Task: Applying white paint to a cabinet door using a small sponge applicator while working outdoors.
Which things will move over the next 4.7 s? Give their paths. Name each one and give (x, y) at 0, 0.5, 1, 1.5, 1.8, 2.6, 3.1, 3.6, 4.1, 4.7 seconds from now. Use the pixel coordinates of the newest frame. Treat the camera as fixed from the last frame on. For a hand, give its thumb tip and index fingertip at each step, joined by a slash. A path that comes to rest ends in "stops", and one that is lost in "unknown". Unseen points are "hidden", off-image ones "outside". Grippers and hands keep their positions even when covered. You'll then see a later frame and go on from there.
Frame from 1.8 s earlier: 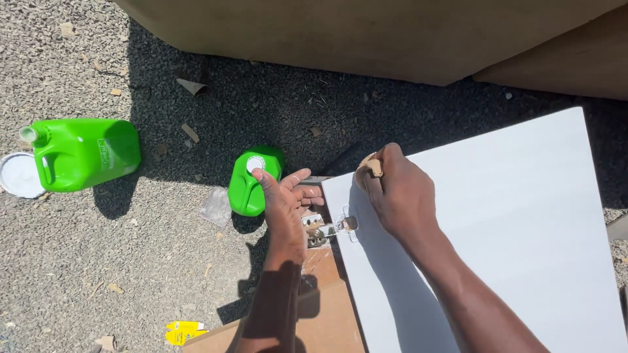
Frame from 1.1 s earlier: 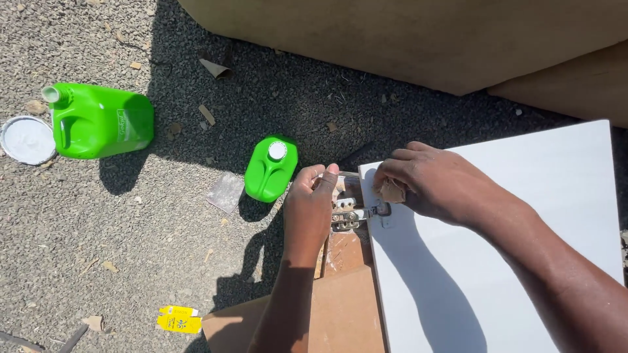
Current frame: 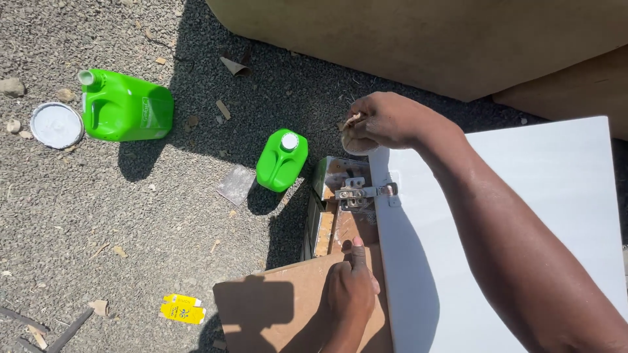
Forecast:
small round sponge applicator: (355, 135) (420, 159) outside outside outside outside outside outside outside outside
left hand: (355, 240)/(374, 292) (353, 237)/(359, 274) (332, 253)/(340, 270) outside outside outside outside outside outside outside
right hand: (356, 136)/(350, 133) (425, 152)/(428, 152) outside outside outside outside outside outside outside outside

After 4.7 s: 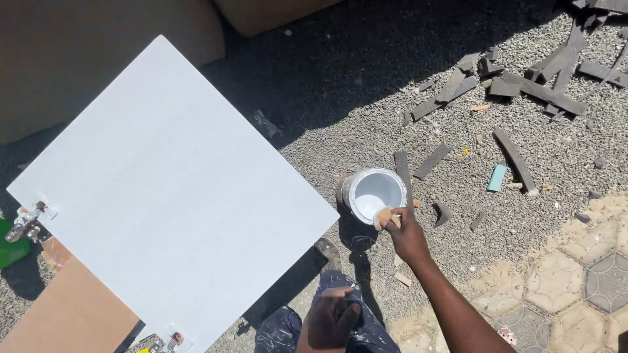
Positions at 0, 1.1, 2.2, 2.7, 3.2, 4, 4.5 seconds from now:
small round sponge applicator: (386, 219) (373, 178) (369, 195) (386, 202) (371, 201) (369, 175) (378, 193)
left hand: (356, 309)/(349, 295) (368, 276)/(356, 264) (352, 203)/(352, 209) (347, 207)/(356, 215) (343, 218)/(360, 219) (340, 230)/(353, 232) (341, 203)/(352, 211)
right hand: (383, 222)/(393, 214) (374, 176)/(370, 179) (376, 187)/(372, 186) (379, 192)/(385, 195) (374, 198)/(372, 197) (371, 180)/(372, 183) (384, 184)/(381, 187)

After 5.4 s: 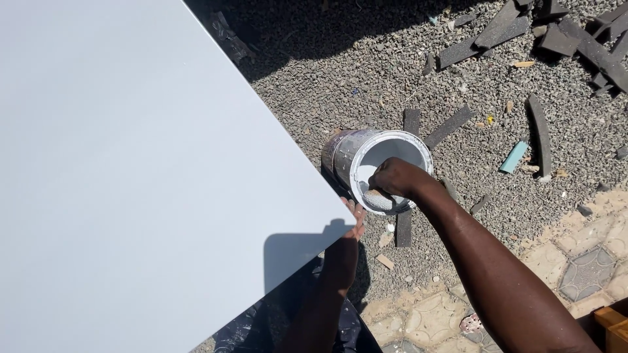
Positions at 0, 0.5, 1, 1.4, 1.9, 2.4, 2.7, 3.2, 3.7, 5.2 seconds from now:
small round sponge applicator: (378, 198) (396, 195) (395, 183) (385, 176) (388, 207) (373, 163) (373, 153) (383, 174) (385, 194) (394, 192)
left hand: (349, 201)/(348, 199) (345, 206)/(357, 195) (347, 211)/(356, 208) (345, 205)/(359, 204) (339, 204)/(351, 199) (358, 200)/(340, 205) (345, 212)/(343, 200) (352, 216)/(359, 218) (350, 210)/(356, 202) (349, 199)/(358, 195)
right hand: (372, 185)/(380, 195) (389, 182)/(390, 186) (397, 170)/(401, 179) (385, 182)/(389, 169) (396, 197)/(390, 198) (374, 167)/(375, 158) (377, 159)/(373, 155) (393, 164)/(388, 169) (390, 184)/(386, 185) (390, 177)/(390, 184)

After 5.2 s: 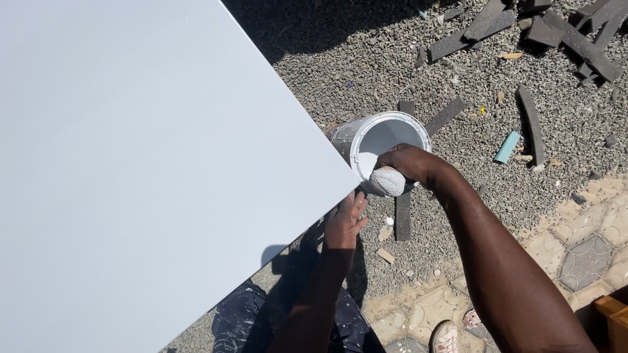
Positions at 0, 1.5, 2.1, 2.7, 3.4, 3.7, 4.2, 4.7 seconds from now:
small round sponge applicator: (387, 181) (232, 270) (170, 325) (359, 193) (349, 201) (283, 222) (356, 156) (141, 295)
left hand: (343, 190)/(351, 189) (118, 352)/(115, 333) (119, 346)/(115, 331) (136, 340)/(134, 330) (127, 343)/(126, 330) (137, 335)/(136, 323) (139, 342)/(134, 329) (137, 329)/(135, 318)
right hand: (382, 167)/(383, 174) (227, 277)/(237, 258) (178, 341)/(163, 320) (363, 192)/(367, 183) (352, 210)/(356, 193) (283, 219)/(290, 217) (352, 157)/(361, 144) (136, 309)/(144, 291)

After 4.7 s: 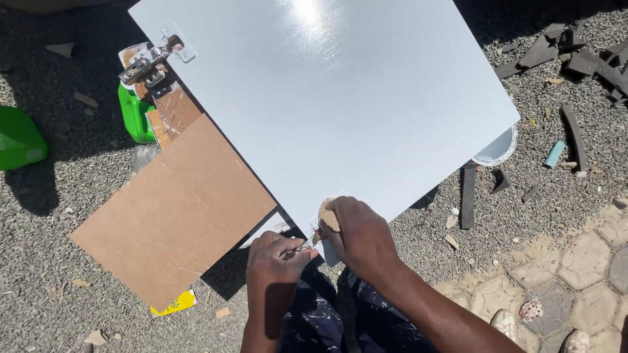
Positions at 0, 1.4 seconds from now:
small round sponge applicator: (329, 215) (304, 189)
left hand: (315, 252)/(303, 250) (260, 262)/(256, 253)
right hand: (324, 227)/(331, 212) (310, 188)/(316, 192)

